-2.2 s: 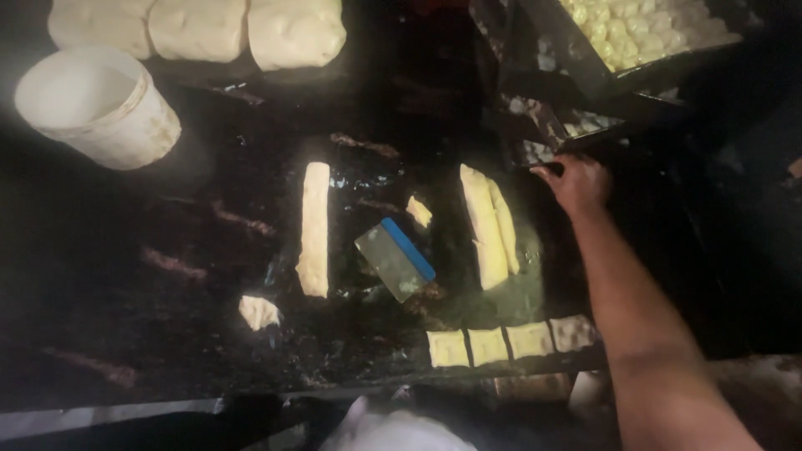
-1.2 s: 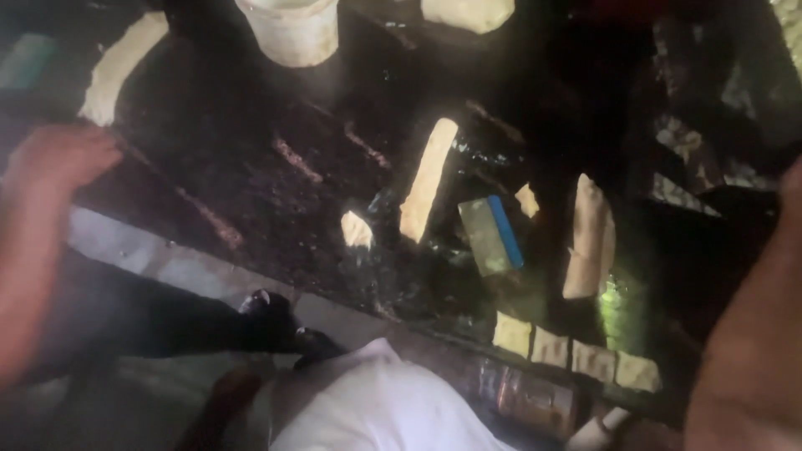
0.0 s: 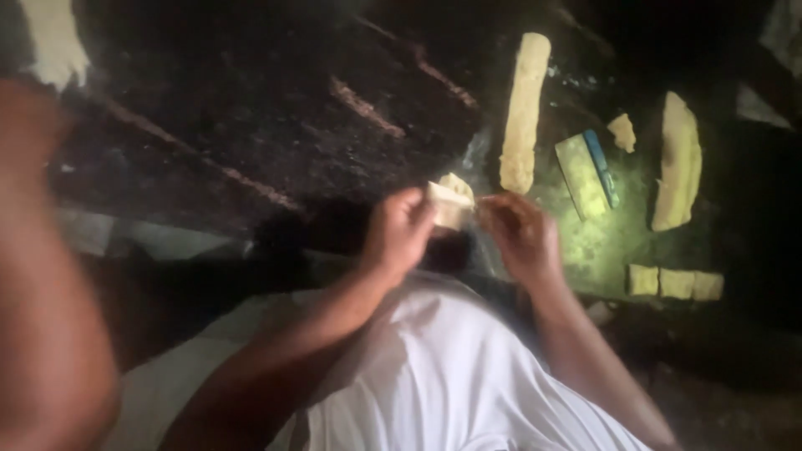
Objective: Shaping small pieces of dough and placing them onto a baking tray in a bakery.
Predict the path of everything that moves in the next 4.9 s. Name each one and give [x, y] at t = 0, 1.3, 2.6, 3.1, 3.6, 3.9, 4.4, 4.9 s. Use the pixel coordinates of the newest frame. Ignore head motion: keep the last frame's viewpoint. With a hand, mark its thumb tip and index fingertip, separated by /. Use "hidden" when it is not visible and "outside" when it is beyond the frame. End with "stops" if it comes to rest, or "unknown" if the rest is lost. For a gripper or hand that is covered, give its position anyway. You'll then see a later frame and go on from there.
small square dough piece: [449, 205] [475, 243] [504, 252] [458, 234] [466, 242] [456, 253] [454, 230] [454, 230]
left hand: [444, 207]/[449, 208] [471, 248]/[461, 241] [492, 257]/[500, 236] [456, 228]/[458, 214] [462, 242]/[469, 226] [451, 254]/[455, 243] [322, 135]/[319, 117] outside
right hand: [484, 225]/[484, 210] [472, 228]/[472, 215] [500, 283]/[514, 266] [556, 326]/[545, 287] [481, 262]/[486, 255] [469, 250]/[462, 237] [480, 221]/[477, 210] [550, 237]/[546, 238]

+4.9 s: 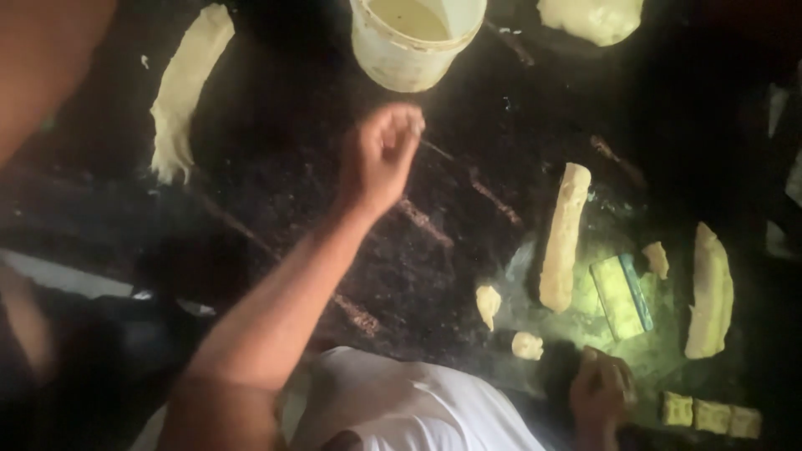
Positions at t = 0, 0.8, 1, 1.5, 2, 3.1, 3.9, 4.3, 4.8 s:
small square dough piece: [528, 346] [528, 346] [528, 346] [481, 314] [461, 317] stops
small square dough piece: [678, 410] [678, 410] [678, 410] [678, 410] [643, 428] [463, 281] [556, 360] [563, 385] [582, 412]
tiny dough scrap: hidden hidden [629, 371] [671, 397] stops
left hand: [414, 121]/[414, 118] [476, 307]/[483, 294] [486, 321]/[489, 309] [484, 320]/[502, 304] [564, 393]/[567, 360] [460, 280]/[458, 271] [536, 361]/[539, 354] [552, 374]/[554, 362] [548, 400]/[534, 398]
right hand: [594, 352]/[588, 351] [589, 349]/[583, 346] [608, 363]/[600, 356] [719, 409]/[711, 399] [631, 430]/[633, 417] [470, 318]/[464, 304] [532, 360]/[542, 342] [556, 394]/[565, 389] [580, 400]/[581, 385]

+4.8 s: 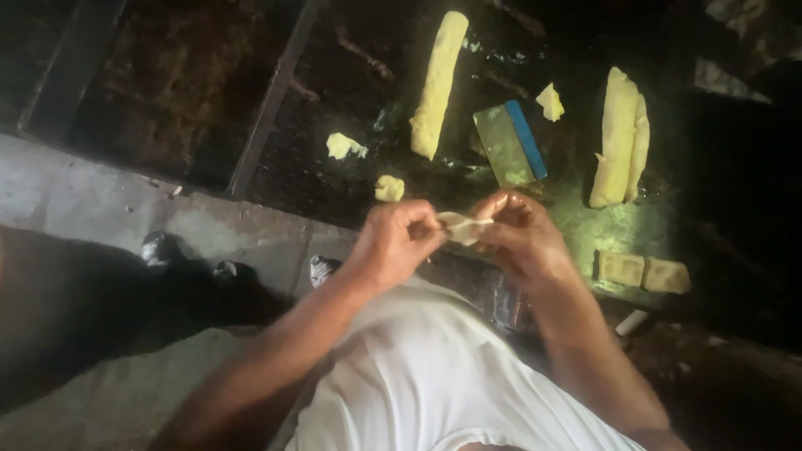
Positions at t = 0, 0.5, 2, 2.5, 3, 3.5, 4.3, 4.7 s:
small square dough piece: [390, 189] [390, 189] [390, 189] [390, 189] [422, 222] [260, 202] [280, 201] [272, 190]
small square dough piece: [462, 228] [419, 226] [227, 213] [231, 203] [235, 193] [238, 184] stops
left hand: [446, 232]/[433, 233] [418, 235]/[399, 238] [176, 189]/[155, 154] [245, 223]/[249, 212] [238, 214]/[246, 201] [216, 191]/[223, 163] [263, 201]/[276, 186] [257, 178]/[255, 142]
right hand: [481, 228]/[483, 215] [452, 212]/[450, 181] [252, 202]/[237, 180] [416, 149]/[412, 129] [409, 221]/[412, 200] [259, 196]/[252, 174] [432, 219]/[428, 212] [541, 246]/[540, 222]

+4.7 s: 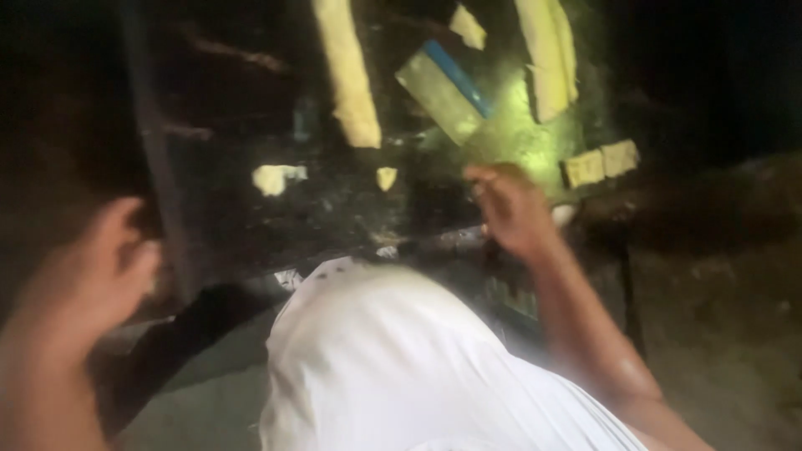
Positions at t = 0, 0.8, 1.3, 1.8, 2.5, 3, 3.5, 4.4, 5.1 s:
small square dough piece: [160, 266] [135, 247] stops
small square dough piece: [584, 168] [465, 206] [420, 204] [423, 216] [366, 216] [287, 214] [198, 231] [174, 220] [150, 210]
small square dough piece: [619, 158] [619, 158] [619, 158] [619, 158] [619, 158] [619, 158] [619, 158] [619, 158] [643, 147]
left hand: [155, 250]/[132, 209] [476, 213]/[477, 187] [431, 196]/[428, 184] [402, 228]/[392, 228] [359, 229]/[337, 191] [286, 222]/[280, 205] [132, 280]/[80, 245] [183, 219]/[187, 202] [215, 159]/[188, 123]
right hand: [485, 193]/[475, 169] [498, 205]/[492, 187] [451, 211]/[447, 195] [476, 211]/[469, 194] [370, 201]/[364, 188] [326, 223]/[313, 224] [218, 231]/[202, 209] [381, 184]/[373, 179] [660, 142]/[665, 125]

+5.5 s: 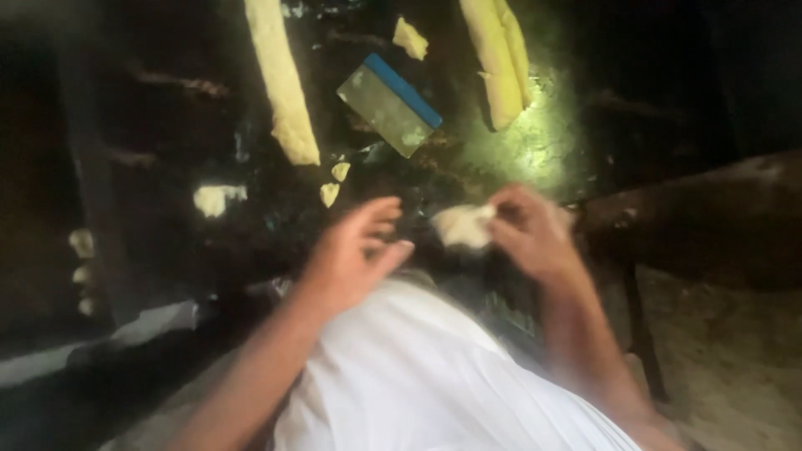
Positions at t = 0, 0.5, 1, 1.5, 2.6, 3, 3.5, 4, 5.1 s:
small square dough piece: [464, 225] [372, 226] [363, 227] [306, 230] [295, 225] [279, 234] [303, 244] [88, 221] [96, 201]
left hand: [395, 239]/[387, 198] [359, 219]/[367, 200] [376, 248]/[361, 230] [300, 248]/[293, 246] [299, 221]/[308, 202] [284, 249]/[237, 204] [77, 300]/[31, 270] [35, 269]/outside [95, 197]/[97, 179]
right hand: [495, 212]/[500, 197] [387, 246]/[379, 217] [385, 215]/[375, 202] [400, 252]/[383, 237] [336, 237]/[315, 228] [305, 227]/[291, 208] [297, 228]/[294, 226] [100, 214]/[97, 195] [344, 192]/[333, 185]

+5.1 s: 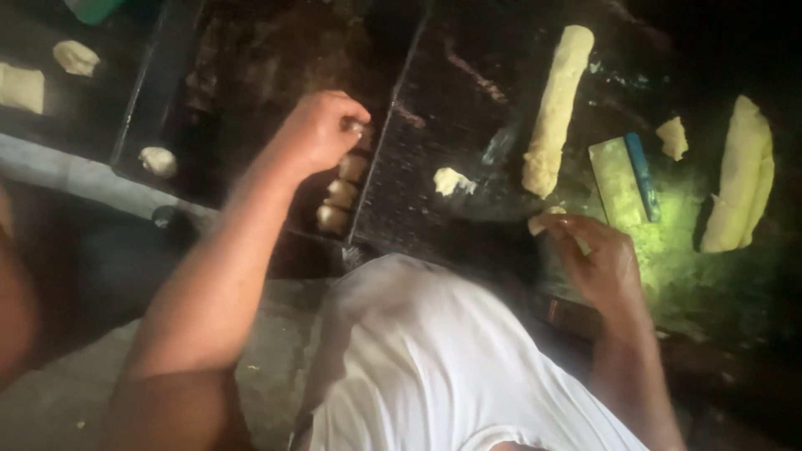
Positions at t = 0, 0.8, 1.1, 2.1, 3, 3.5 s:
small square dough piece: [360, 133] [370, 136] stops
long dough strip: [558, 110] [558, 105] [566, 209] [718, 307] [729, 294] [685, 301]
tiny dough scrap: [543, 222] [562, 213] stops
left hand: [357, 129]/[366, 116] [419, 130]/[413, 85] [516, 189]/[539, 143] [540, 256]/[539, 261] [601, 267]/[604, 253] [577, 275]/[577, 265]
right hand: [557, 230]/[549, 219] [575, 45]/[589, 19] [569, 250]/[574, 208] outside/[795, 312] [725, 319]/[748, 298] [658, 312]/[683, 290]

